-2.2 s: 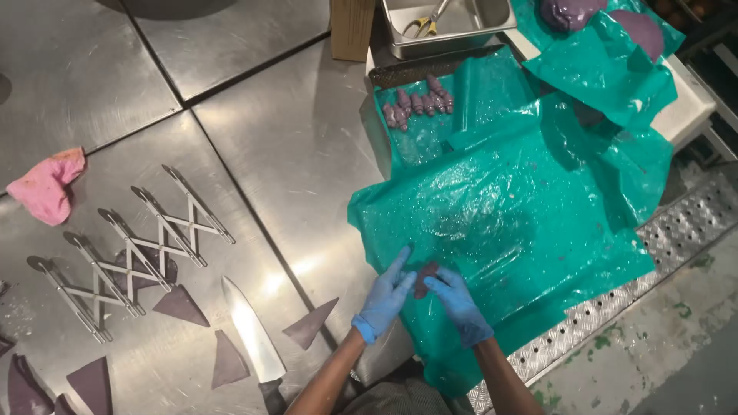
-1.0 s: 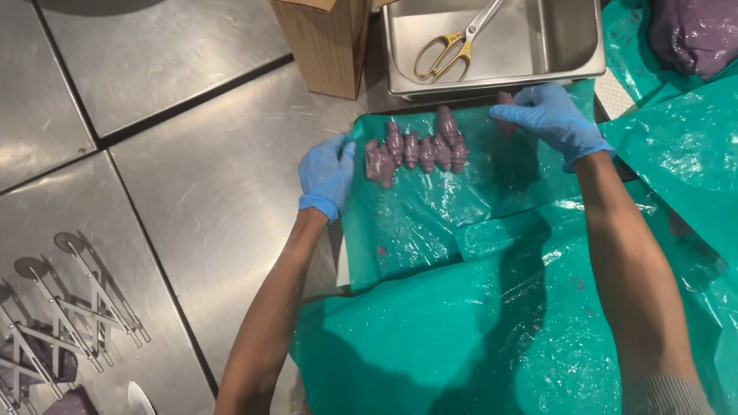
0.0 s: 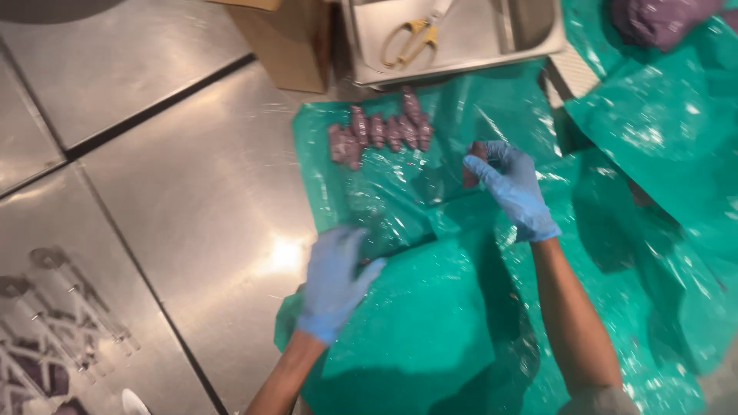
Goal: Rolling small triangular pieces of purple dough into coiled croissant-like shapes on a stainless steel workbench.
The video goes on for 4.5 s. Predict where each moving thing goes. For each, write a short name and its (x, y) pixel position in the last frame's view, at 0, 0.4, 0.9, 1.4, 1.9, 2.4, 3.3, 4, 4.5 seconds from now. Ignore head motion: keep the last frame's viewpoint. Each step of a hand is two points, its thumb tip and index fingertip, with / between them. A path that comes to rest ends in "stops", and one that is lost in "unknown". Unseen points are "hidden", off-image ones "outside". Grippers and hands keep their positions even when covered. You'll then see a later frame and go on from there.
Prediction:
tray lined with green plastic: (461, 329) (460, 342) (475, 373) (464, 348) outside outside (216, 356) (171, 385) (171, 385)
rolled purple croissant: (473, 165) (645, 327) (646, 365) outside outside outside outside outside outside
right hand: (471, 164)/(474, 158) (653, 326)/(647, 325) (667, 362)/(657, 363) outside outside outside outside outside outside

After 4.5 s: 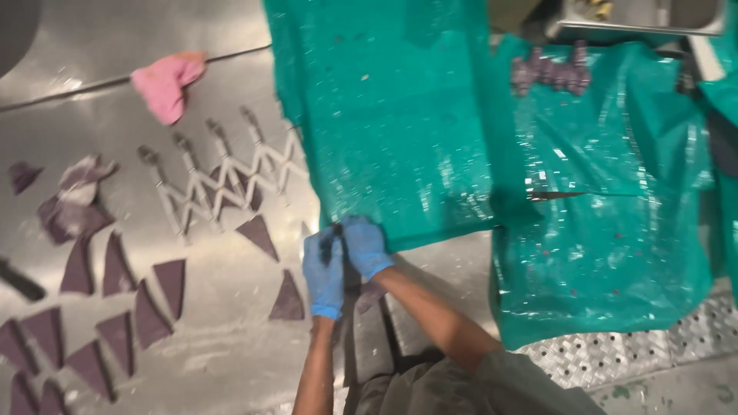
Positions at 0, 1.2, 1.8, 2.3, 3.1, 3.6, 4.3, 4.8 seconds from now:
rolled purple croissant: (336, 234) (313, 269) stops
bunch of four purple croissants: (564, 75) (546, 88) (577, 107) (475, 207) (358, 264) (349, 261) (317, 254) (378, 234)
bunch of three purple croissants: (525, 73) (525, 73) (525, 73) (525, 73) (525, 73) (525, 73) (525, 73) (497, 90)
left hand: (338, 243)/(331, 233) (544, 69)/(540, 43) (575, 95)/(589, 63) (472, 211)/(460, 182) (345, 274)/(343, 251) (359, 277)/(354, 250) (348, 263)/(351, 243) (516, 102)/(506, 77)
right hand: (345, 230)/(348, 226) (573, 72)/(573, 70) (606, 93)/(604, 90) (496, 198)/(487, 195) (377, 268)/(378, 247) (381, 259)/(387, 265) (511, 158)/(513, 154) (513, 71)/(515, 76)

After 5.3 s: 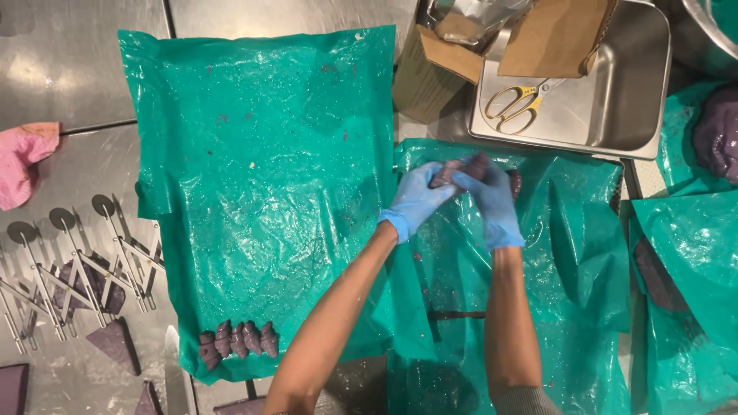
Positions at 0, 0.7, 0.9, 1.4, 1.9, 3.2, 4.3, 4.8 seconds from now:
bunch of four purple croissants: (247, 339) (247, 339) (247, 339) (247, 339) (247, 339) (223, 369) (236, 366) (236, 366)
bunch of three purple croissants: (459, 172) (486, 183) (487, 193) (482, 203) (468, 236) (288, 359) (280, 353) (281, 357)
rolled purple croissant: (513, 183) (513, 183) (513, 183) (513, 183) (513, 183) (513, 183) (329, 338) (309, 355)
left hand: (451, 186)/(449, 169) (484, 183)/(484, 175) (481, 193)/(478, 183) (473, 191)/(472, 197) (446, 242)/(446, 226) (277, 368)/(261, 341) (301, 374)/(305, 362) outside
right hand: (456, 175)/(464, 159) (494, 191)/(506, 193) (488, 202)/(493, 189) (475, 213)/(486, 193) (450, 252)/(459, 237) (368, 319)/(380, 305) (316, 351)/(327, 333) (313, 356)/(324, 338)

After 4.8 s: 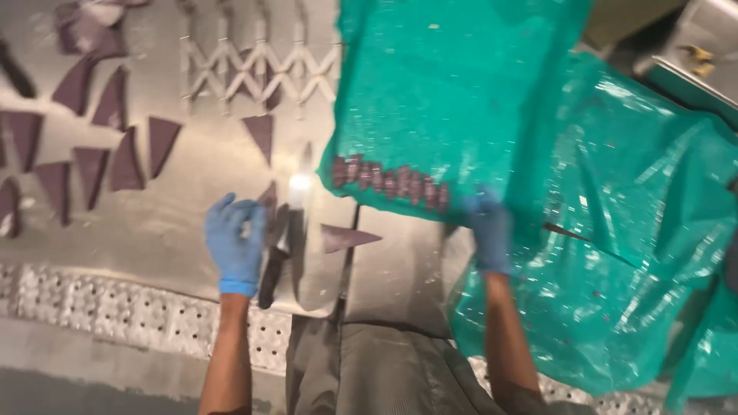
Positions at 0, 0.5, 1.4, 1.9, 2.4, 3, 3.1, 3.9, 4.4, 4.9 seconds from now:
purple dough piece: (345, 239) (345, 239) (357, 257) (282, 252) (219, 262) (237, 248) (232, 248) (233, 222) (226, 221) (232, 229)
left hand: (266, 210)/(257, 200) (211, 266)/(197, 238) (183, 287)/(183, 257) (225, 285)/(242, 277) (185, 266)/(195, 255) (191, 298)/(187, 267) (205, 305)/(202, 267) (217, 308)/(219, 267) (210, 311)/(213, 267) (195, 269)/(197, 252)
right hand: (464, 200)/(471, 191) (433, 265)/(452, 250) (339, 254)/(343, 239) (267, 267)/(267, 258) (206, 266)/(209, 252) (214, 240)/(216, 236) (213, 238)/(216, 236) (212, 167)/(212, 171) (205, 153)/(208, 151) (212, 280)/(221, 258)

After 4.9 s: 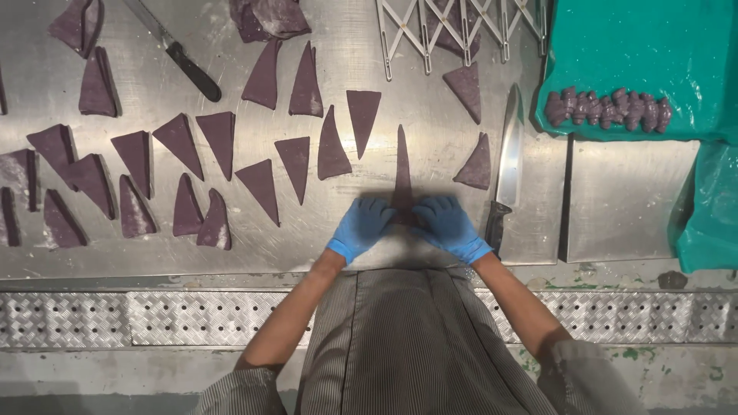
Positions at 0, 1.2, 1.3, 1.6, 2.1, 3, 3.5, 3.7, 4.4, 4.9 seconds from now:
purple dough piece: (402, 184) (400, 186) (399, 189) (398, 187) (400, 185) (398, 184) (396, 174) (394, 170) (401, 165) (449, 199)
left hand: (391, 228)/(389, 210) (395, 217)/(396, 200) (389, 218)/(389, 203) (385, 228)/(389, 220) (398, 220)/(393, 208) (395, 217)/(393, 201) (397, 205)/(395, 186) (396, 199)/(395, 177) (402, 173)/(398, 155) (435, 200)/(445, 182)
right hand: (415, 235)/(419, 212) (414, 223)/(414, 214) (419, 226)/(417, 218) (412, 232)/(411, 218) (403, 223)/(411, 209) (404, 215)/(404, 203) (402, 206)/(402, 188) (403, 197)/(402, 178) (408, 181)/(419, 136) (453, 203)/(450, 158)

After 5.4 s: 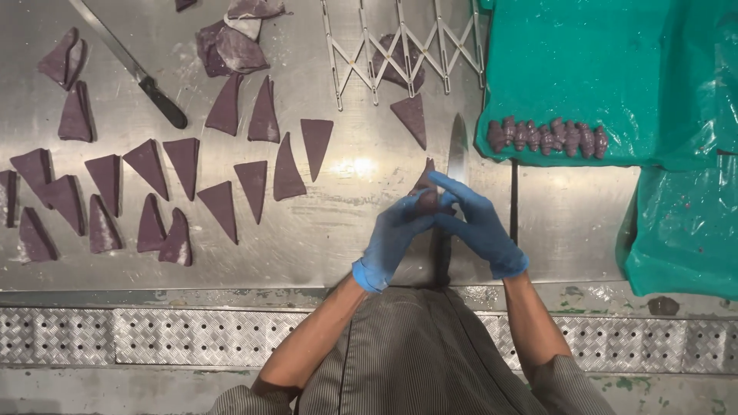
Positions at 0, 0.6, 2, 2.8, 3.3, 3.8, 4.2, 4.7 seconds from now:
purple dough piece: (428, 204) (480, 192) (595, 144) (611, 131) stops
purple dough triangle: (426, 176) (426, 176) (417, 182) (402, 194) (381, 206) (359, 218) (378, 217) (371, 221)
purple dough triangle: hidden hidden hidden hidden hidden (391, 194) (440, 166) (440, 166)
left hand: (428, 218)/(433, 193) (468, 200)/(474, 178) (404, 199)/(389, 178) (404, 213)/(400, 185) (370, 220)/(372, 209) (353, 222)/(357, 206) (370, 221)/(370, 211) (383, 267)/(369, 243)
right hand: (441, 219)/(439, 175) (484, 202)/(486, 160) (585, 150)/(604, 148) (409, 214)/(414, 193) (423, 189)/(416, 183) (388, 203)/(378, 193) (410, 204)/(391, 210) (374, 207)/(367, 209)

